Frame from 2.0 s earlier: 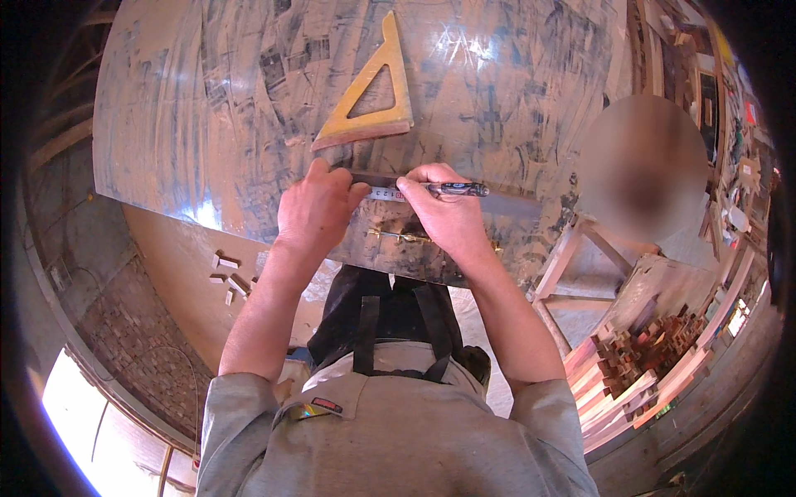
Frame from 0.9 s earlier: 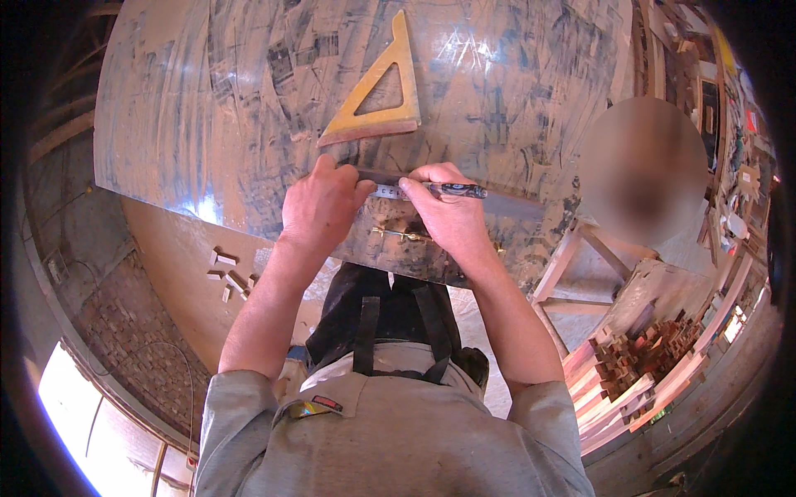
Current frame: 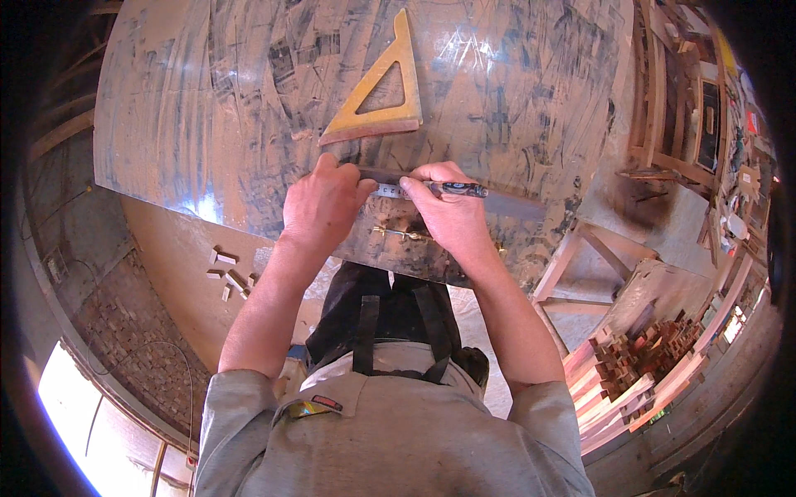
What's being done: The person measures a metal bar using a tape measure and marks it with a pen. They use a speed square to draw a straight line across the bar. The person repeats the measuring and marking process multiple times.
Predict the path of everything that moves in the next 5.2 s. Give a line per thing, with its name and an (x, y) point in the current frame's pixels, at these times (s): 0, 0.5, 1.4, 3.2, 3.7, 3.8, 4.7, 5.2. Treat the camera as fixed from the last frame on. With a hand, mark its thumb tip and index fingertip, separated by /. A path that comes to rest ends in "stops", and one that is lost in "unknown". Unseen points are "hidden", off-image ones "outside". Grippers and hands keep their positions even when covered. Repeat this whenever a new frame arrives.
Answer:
black marker pen: (450, 188) (451, 188) (453, 182) (521, 281) (488, 289) (489, 290) (477, 278) (449, 254)
yellow tape measure: (386, 190) (385, 190) (387, 191) (279, 187) (266, 178) stops
yellow speed square: (383, 91) (383, 91) (383, 91) (383, 91) (386, 80) (388, 81) (370, 146) (370, 147)
left hand: (370, 184)/(349, 188) (370, 185)/(348, 188) (371, 185)/(348, 187) (283, 140)/(262, 145) (376, 130)/(372, 117) (372, 133)/(372, 120) (346, 199)/(348, 189) (347, 200)/(350, 189)
right hand: (404, 186)/(413, 181) (404, 185)/(413, 179) (405, 179)/(414, 177) (489, 261)/(485, 260) (453, 275)/(452, 274) (455, 275)/(453, 274) (450, 265)/(454, 257) (425, 245)/(438, 229)

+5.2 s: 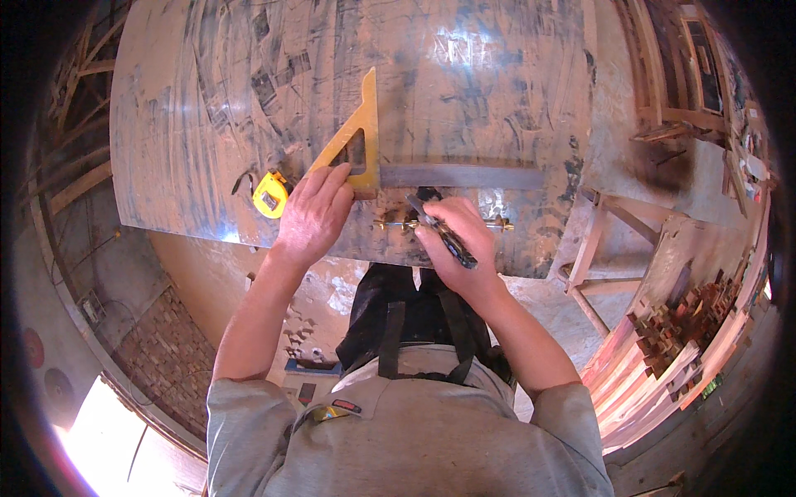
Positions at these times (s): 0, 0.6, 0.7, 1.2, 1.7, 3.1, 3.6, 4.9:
black marker pen: (445, 235) (426, 220) (425, 221) (422, 222) (422, 221) (536, 255) (533, 235) (522, 220)
yellow speed square: (353, 147) (354, 147) (354, 147) (354, 147) (355, 147) (461, 141) stops
right hand: (420, 230)/(428, 212) (404, 215)/(411, 198) (402, 216)/(410, 199) (399, 216)/(406, 198) (400, 213)/(405, 195) (517, 246)/(527, 236) (512, 220)/(527, 211) (502, 205)/(514, 195)

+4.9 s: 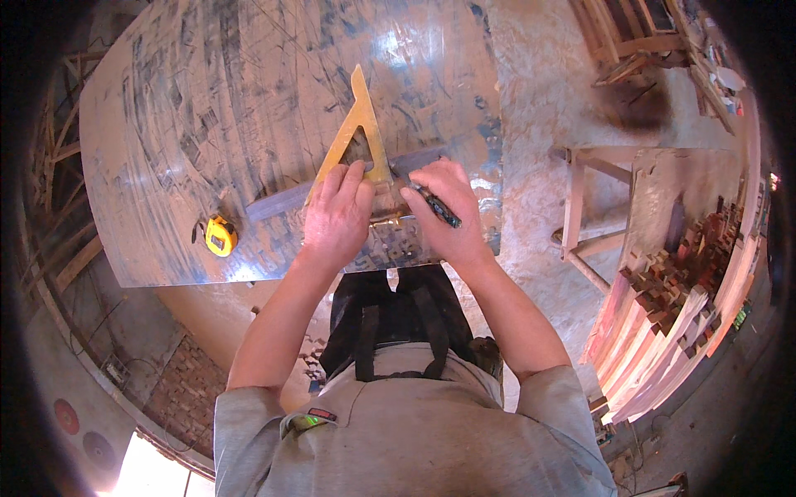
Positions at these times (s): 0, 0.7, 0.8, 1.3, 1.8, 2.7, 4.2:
black marker pen: (433, 203) (526, 280) (521, 285) (475, 221) (469, 215) (476, 215) (469, 216)
yellow speed square: (357, 143) (248, 104) (249, 104) (249, 117) stops
left hand: (362, 202)/(363, 187) (266, 136)/(261, 126) (262, 139)/(257, 127) (297, 252)/(291, 239) (295, 249)/(288, 235) (275, 248)/(268, 234) (265, 241)/(260, 227)
right hand: (409, 193)/(415, 180) (502, 267)/(506, 263) (501, 271)/(502, 269) (461, 224)/(463, 213) (457, 220)/(461, 203) (461, 220)/(471, 202) (458, 220)/(464, 212)

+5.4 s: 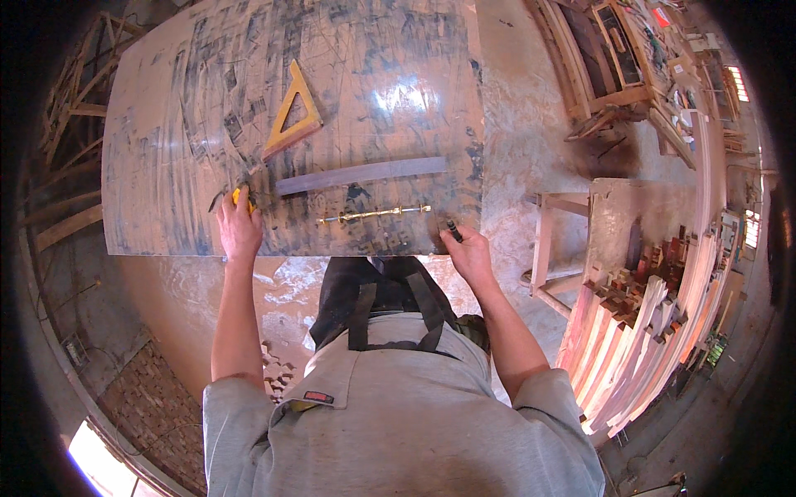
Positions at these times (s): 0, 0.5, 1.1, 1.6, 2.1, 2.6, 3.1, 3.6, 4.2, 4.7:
black marker pen: (453, 231) (447, 234) (393, 257) (453, 207) (478, 164) (478, 167) (462, 212) (474, 167) stops
yellow tape measure: (240, 198) (245, 228) (375, 270) (334, 230) (350, 186) (358, 186) (345, 234) (352, 183) stops
left hand: (253, 212)/(243, 188) (249, 226)/(245, 210) (387, 283)/(381, 240) (344, 236)/(338, 228) (339, 189)/(329, 192) (349, 191)/(340, 196) (335, 236)/(324, 241) (343, 187)/(333, 190) stops
right hand: (442, 233)/(447, 236) (433, 236)/(438, 235) (383, 271)/(380, 256) (433, 217)/(435, 218) (463, 173)/(462, 177) (466, 175)/(464, 177) (449, 217)/(450, 218) (461, 174)/(460, 173) stops

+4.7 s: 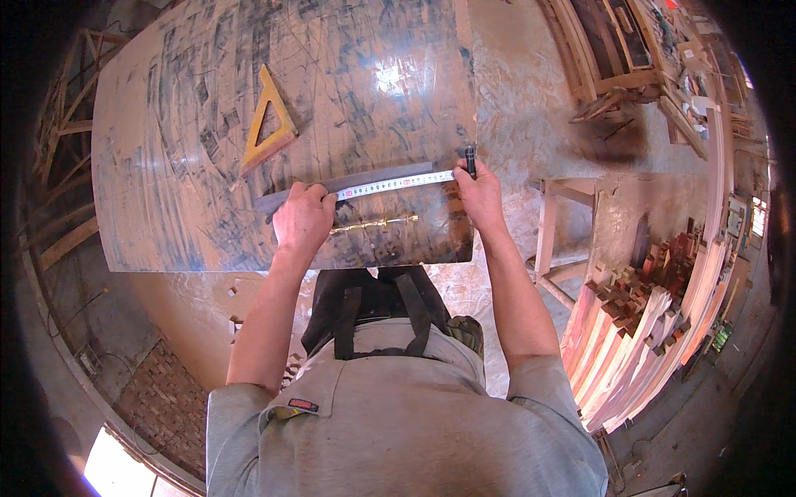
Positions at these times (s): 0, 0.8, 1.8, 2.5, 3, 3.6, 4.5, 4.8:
black marker pen: (470, 162) (470, 163) (456, 166) (458, 164) (478, 159) (495, 161) (483, 161) (479, 161)
yellow tape measure: (340, 195) (339, 195) (341, 196) (344, 195) (358, 192) stops
left hand: (331, 196)/(322, 198) (331, 196)/(323, 199) (333, 198)/(322, 202) (336, 196)/(326, 200) (351, 195)/(339, 198) stops
right hand: (456, 169)/(456, 168) (455, 170)/(455, 171) (442, 175)/(445, 173) (443, 173)/(445, 173) (462, 166)/(462, 167) (480, 162)/(478, 167) (489, 142)/(467, 151) (461, 144)/(455, 150)

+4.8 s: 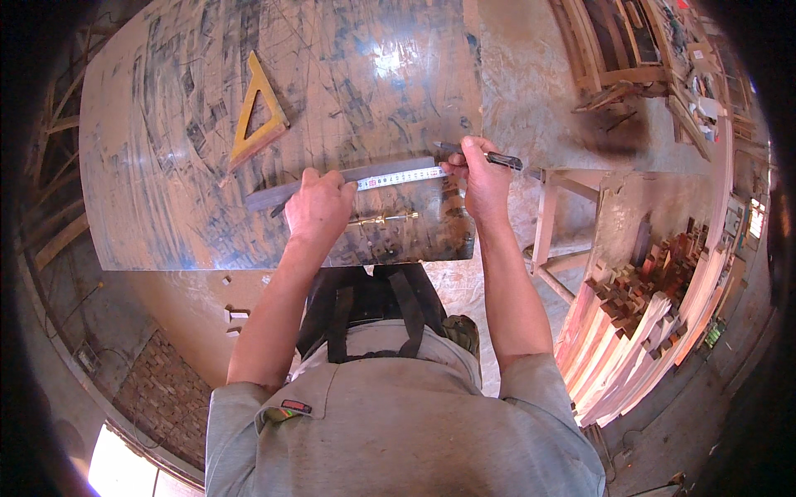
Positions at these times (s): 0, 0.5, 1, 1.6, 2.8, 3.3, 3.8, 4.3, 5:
black marker pen: (485, 157) (488, 157) (472, 162) (475, 165) (473, 231) (460, 230) (410, 216) (410, 208) (401, 181)
yellow tape measure: (361, 184) (361, 184) (361, 184) (321, 232) (262, 254) (241, 225) (237, 242) stops
ornate brass rod handle: (367, 220) (367, 220) (367, 220) (367, 220) (367, 220) (367, 220) (359, 218) (358, 219) (347, 189)
left hand: (351, 187)/(336, 189) (353, 187)/(338, 189) (352, 186)/(337, 188) (333, 198)/(321, 202) (259, 226)/(253, 228) (253, 224)/(242, 213) (315, 233)/(317, 223) (312, 232)/(314, 225) (297, 206)/(300, 198)
right hand: (466, 138)/(460, 144) (466, 139)/(462, 144) (442, 147)/(440, 155) (450, 150)/(445, 149) (453, 212)/(453, 202) (439, 218)/(441, 206) (409, 222)/(399, 210) (405, 223)/(393, 213) (393, 189)/(385, 182)

